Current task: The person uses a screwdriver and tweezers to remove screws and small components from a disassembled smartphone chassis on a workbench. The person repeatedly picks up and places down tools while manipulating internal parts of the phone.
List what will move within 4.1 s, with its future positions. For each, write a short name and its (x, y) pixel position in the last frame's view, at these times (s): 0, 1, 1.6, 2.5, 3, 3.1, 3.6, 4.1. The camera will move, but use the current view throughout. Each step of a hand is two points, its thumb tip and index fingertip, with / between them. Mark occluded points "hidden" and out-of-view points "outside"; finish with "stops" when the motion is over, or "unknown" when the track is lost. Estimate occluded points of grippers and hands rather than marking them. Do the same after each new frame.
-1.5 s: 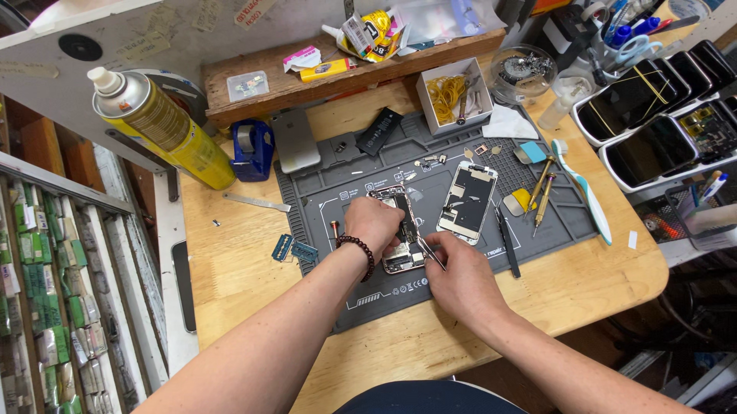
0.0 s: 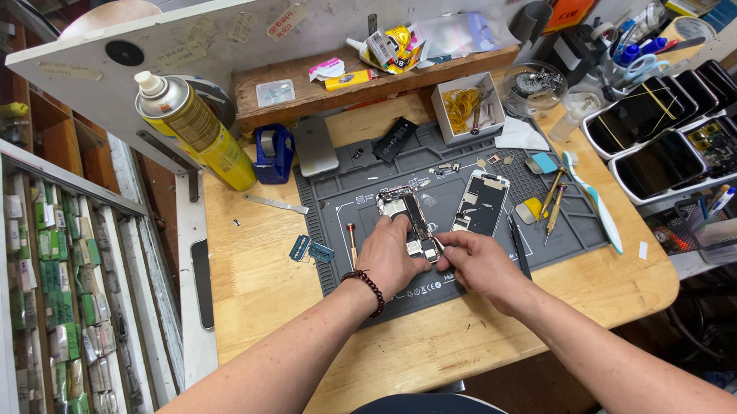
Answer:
silver tweezers with perforated handle: (440, 247) (439, 246) (440, 244) (442, 246) (435, 234) stops
left hand: (428, 270)/(407, 233) (428, 268)/(412, 232) (428, 270)/(413, 233) (430, 269)/(411, 232) (427, 256)/(407, 227) (423, 248)/(406, 221) (417, 233)/(407, 222) (418, 234)/(407, 222)
right hand: (445, 253)/(432, 244) (444, 248)/(432, 242) (445, 252)/(439, 240) (441, 254)/(439, 240) (440, 238)/(436, 226) stops

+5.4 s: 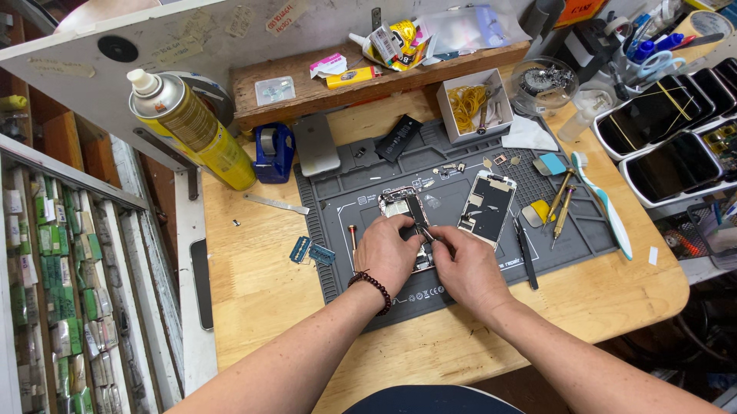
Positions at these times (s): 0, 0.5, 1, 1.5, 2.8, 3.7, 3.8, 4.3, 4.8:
silver tweezers with perforated handle: (428, 236) (430, 236) (448, 245) (497, 261) hidden (520, 274) stops
flat metal pry tool: (276, 204) (276, 204) (276, 204) (276, 204) (404, 180) (456, 222) (456, 223) (450, 230) (461, 227)
left hand: (420, 237)/(409, 224) (420, 237)/(410, 224) (420, 237)/(410, 224) (421, 239)/(410, 226) (354, 179)/(350, 173) (403, 236)/(413, 226) stops
right hand: (436, 243)/(431, 231) (434, 243)/(431, 231) (440, 242)/(441, 230) (494, 265)/(499, 255) (414, 220)/(403, 209) (440, 219)/(438, 218) (440, 221)/(438, 219) (436, 228)/(437, 224) (443, 221)/(440, 221)

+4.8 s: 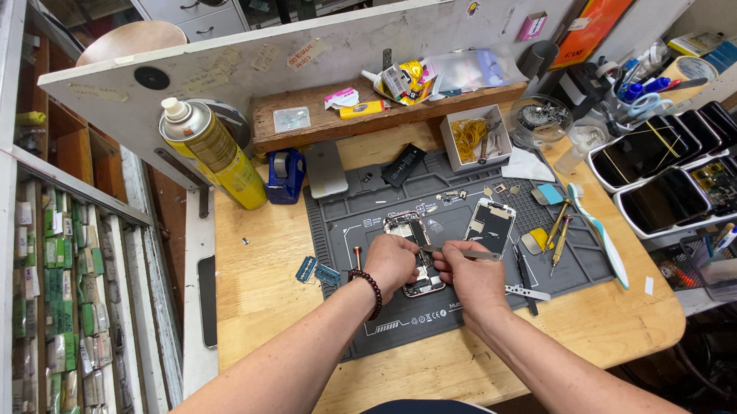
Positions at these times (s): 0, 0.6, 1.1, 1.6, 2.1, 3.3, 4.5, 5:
open smartphone chassis: (415, 253) (415, 253) (414, 254) (405, 252) (408, 255) (429, 242) (413, 250) (411, 249)
flat metal pry tool: (463, 252) (459, 253) (462, 248) (405, 271) (297, 320) (303, 302) stops
left hand: (407, 258)/(417, 252) (406, 256)/(416, 249) (408, 254)/(416, 245) (390, 293)/(393, 292) (298, 314)/(296, 307) (431, 249)/(429, 244) (424, 253)/(401, 250) (421, 256)/(398, 250)
right hand: (445, 245)/(443, 245) (443, 249)/(437, 246) (449, 243)/(444, 242) (414, 271)/(408, 274) (417, 265)/(435, 252) (444, 263)/(439, 256) (434, 247)/(425, 219) (430, 248)/(413, 219)

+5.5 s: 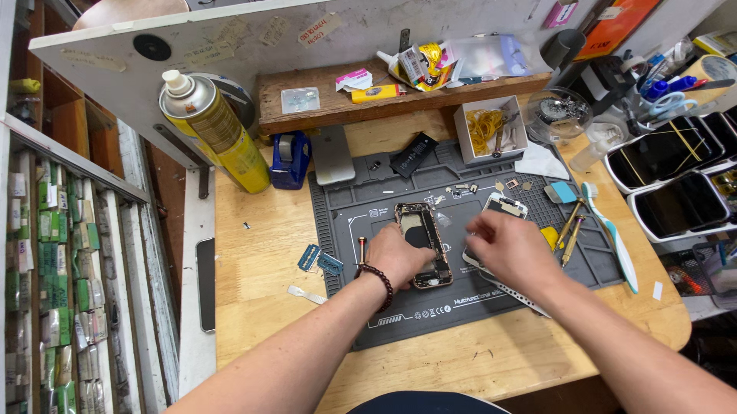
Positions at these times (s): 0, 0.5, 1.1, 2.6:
silver tweezers with perforated handle: (509, 291) (491, 277) (442, 240) (434, 244)
left hand: (435, 253)/(410, 245) (434, 243)/(430, 232) (425, 240)/(425, 231) (426, 244)/(423, 233)
right hand: (469, 244)/(472, 234) (495, 287)/(498, 278) (442, 241)/(437, 237) (437, 248)/(442, 245)

